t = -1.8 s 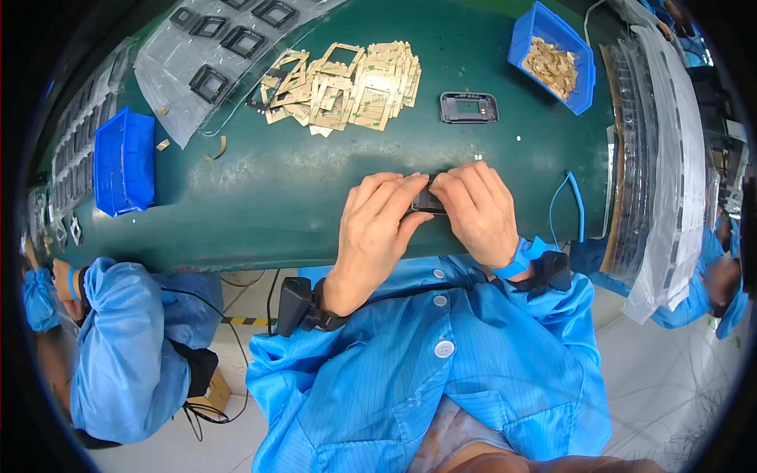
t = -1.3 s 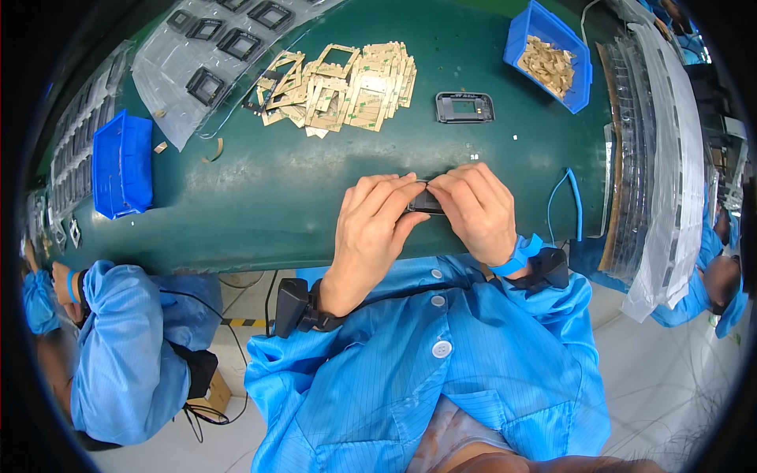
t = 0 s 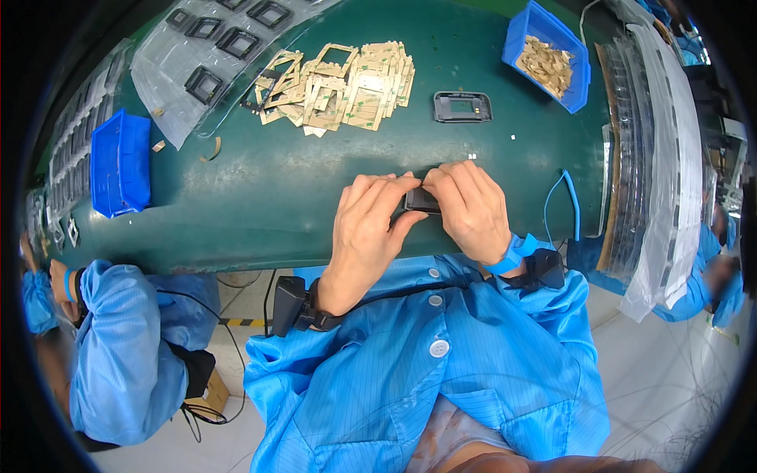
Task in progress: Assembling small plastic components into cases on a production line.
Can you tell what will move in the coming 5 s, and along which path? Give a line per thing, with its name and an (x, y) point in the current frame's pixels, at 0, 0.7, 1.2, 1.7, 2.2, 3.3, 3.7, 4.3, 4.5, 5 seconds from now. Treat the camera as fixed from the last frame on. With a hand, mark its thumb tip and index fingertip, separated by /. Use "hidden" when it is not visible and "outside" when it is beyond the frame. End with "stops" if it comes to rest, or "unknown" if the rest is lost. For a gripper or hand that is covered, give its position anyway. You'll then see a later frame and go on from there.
left hand: (417, 215)/(414, 182) (419, 216)/(417, 182) (420, 216)/(417, 183) (418, 214)/(414, 182) (413, 195)/(414, 188) (409, 197)/(415, 193) unknown
right hand: (435, 198)/(430, 175) (431, 189)/(436, 180) (434, 190)/(435, 177) (443, 190)/(443, 174) (441, 192)/(443, 177) (439, 228)/(454, 181) stops

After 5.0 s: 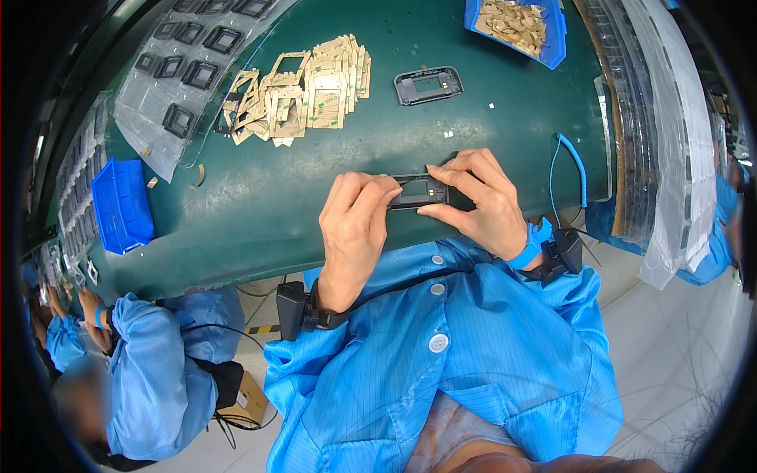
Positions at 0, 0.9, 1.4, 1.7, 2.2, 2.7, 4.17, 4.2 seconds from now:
right hand: (430, 209)/(435, 167) (426, 190)/(419, 176) (424, 185)/(421, 175) (421, 186)/(422, 174) (426, 187)/(422, 175) (431, 186)/(424, 174) stops

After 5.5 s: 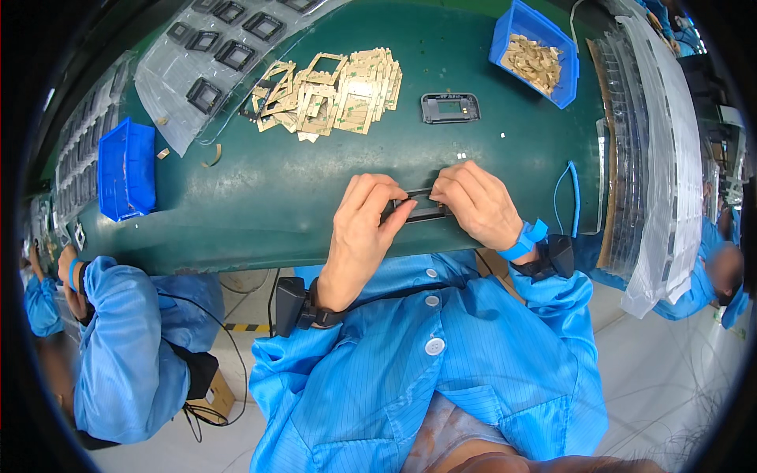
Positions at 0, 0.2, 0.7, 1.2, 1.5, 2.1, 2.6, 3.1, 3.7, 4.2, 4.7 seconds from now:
right hand: (441, 200)/(440, 187) (441, 204)/(439, 190) (442, 199)/(447, 177) (444, 196)/(443, 182) (443, 195)/(443, 181) (442, 197)/(444, 184) (440, 230)/(446, 196) (439, 226)/(444, 197) (441, 200)/(441, 190) stops

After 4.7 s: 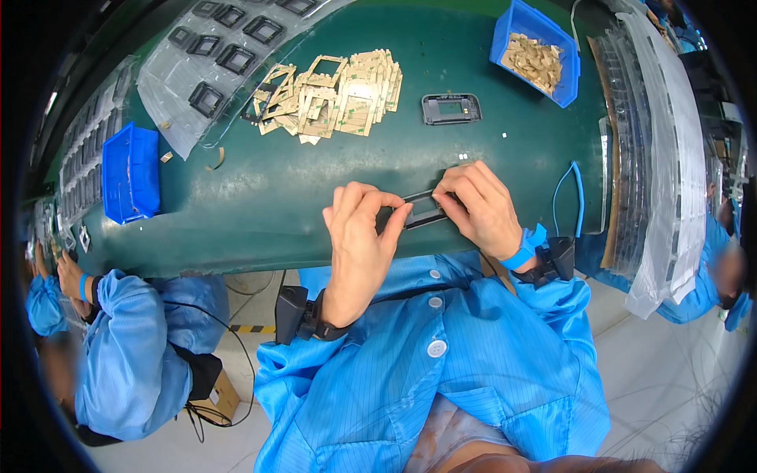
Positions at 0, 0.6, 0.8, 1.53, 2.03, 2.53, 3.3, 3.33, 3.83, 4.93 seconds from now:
black plastic case with rectangular window: (421, 209) (419, 211) (420, 211) (412, 180) (411, 175) (416, 176) (417, 172) (417, 172) (414, 206) (414, 208)
left hand: (405, 208)/(397, 204) (398, 220)/(392, 207) (401, 220)/(394, 206) (387, 193)/(381, 181) (383, 178)/(377, 175) (389, 177)/(384, 177) (392, 181)/(386, 166) (393, 182)/(386, 167) (387, 205)/(369, 170) (407, 240)/(394, 209)
right hand: (441, 197)/(445, 189) (438, 197)/(444, 187) (437, 198)/(443, 187) (432, 171)/(420, 157) (430, 161)/(421, 149) (435, 163)/(425, 147) (438, 157)/(428, 143) (438, 158)/(429, 144) (435, 198)/(433, 188) (435, 216)/(435, 190)

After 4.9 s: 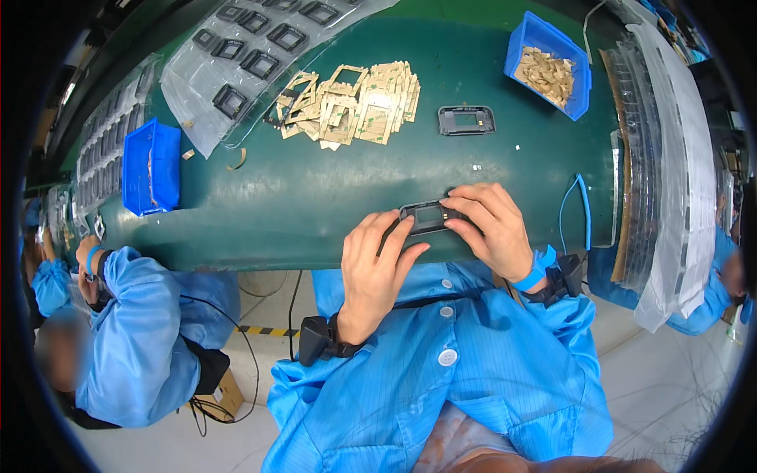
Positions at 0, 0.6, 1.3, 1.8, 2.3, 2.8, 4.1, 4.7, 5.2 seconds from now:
right hand: (449, 224)/(449, 199) (431, 218)/(426, 204) (428, 212)/(429, 204) (428, 212)/(428, 200) (449, 208)/(447, 189) (449, 205)/(446, 195) (436, 207)/(451, 201) (426, 207)/(451, 203) (416, 208)/(424, 200)

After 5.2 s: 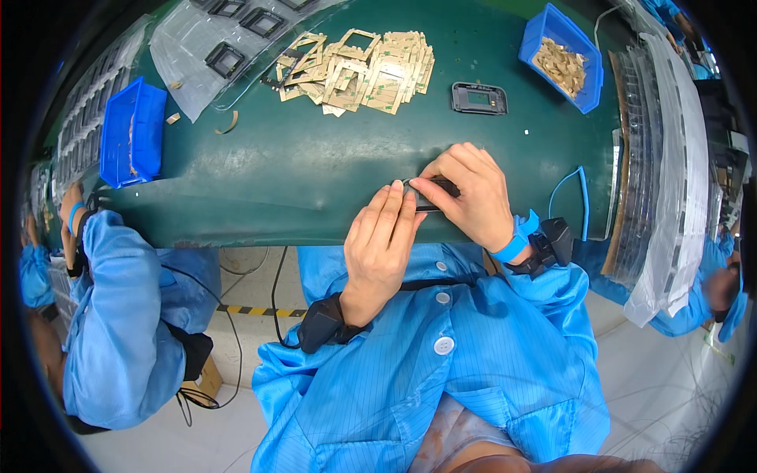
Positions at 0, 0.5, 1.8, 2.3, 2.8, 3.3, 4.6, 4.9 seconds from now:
right hand: (420, 185)/(429, 177) (456, 188)/(445, 177) (453, 203)/(450, 182) (453, 206)/(452, 182) (453, 205)/(452, 183) (453, 206)/(453, 184) (455, 207)/(423, 193) (450, 204)/(418, 195)

